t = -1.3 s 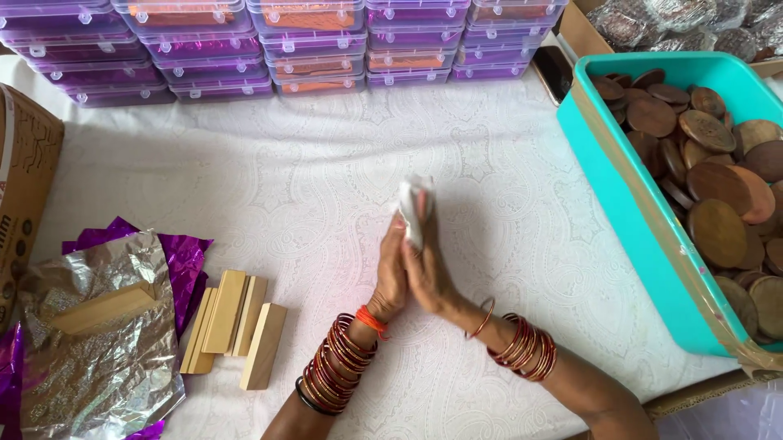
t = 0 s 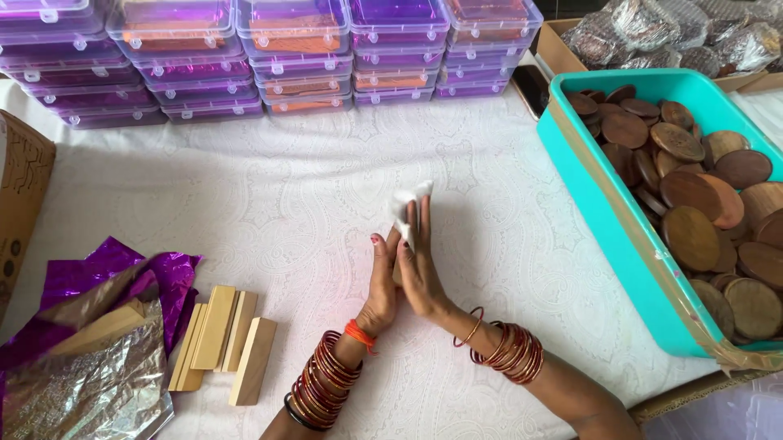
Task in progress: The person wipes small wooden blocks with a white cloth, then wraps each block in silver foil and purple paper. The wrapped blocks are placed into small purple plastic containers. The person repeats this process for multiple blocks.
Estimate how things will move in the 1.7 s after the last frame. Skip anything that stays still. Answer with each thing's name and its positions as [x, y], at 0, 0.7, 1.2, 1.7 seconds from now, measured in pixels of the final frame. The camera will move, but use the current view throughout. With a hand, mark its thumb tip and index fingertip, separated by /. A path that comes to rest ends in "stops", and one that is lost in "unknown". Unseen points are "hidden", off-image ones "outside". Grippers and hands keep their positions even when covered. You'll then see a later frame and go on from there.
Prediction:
white cloth: [407, 208] [370, 238] [380, 237] [375, 244]
left hand: [371, 240]/[397, 217] [338, 230]/[363, 196] [373, 234]/[366, 204] [360, 239]/[374, 212]
right hand: [401, 247]/[412, 204] [374, 290]/[382, 239] [383, 278]/[396, 232] [383, 280]/[395, 233]

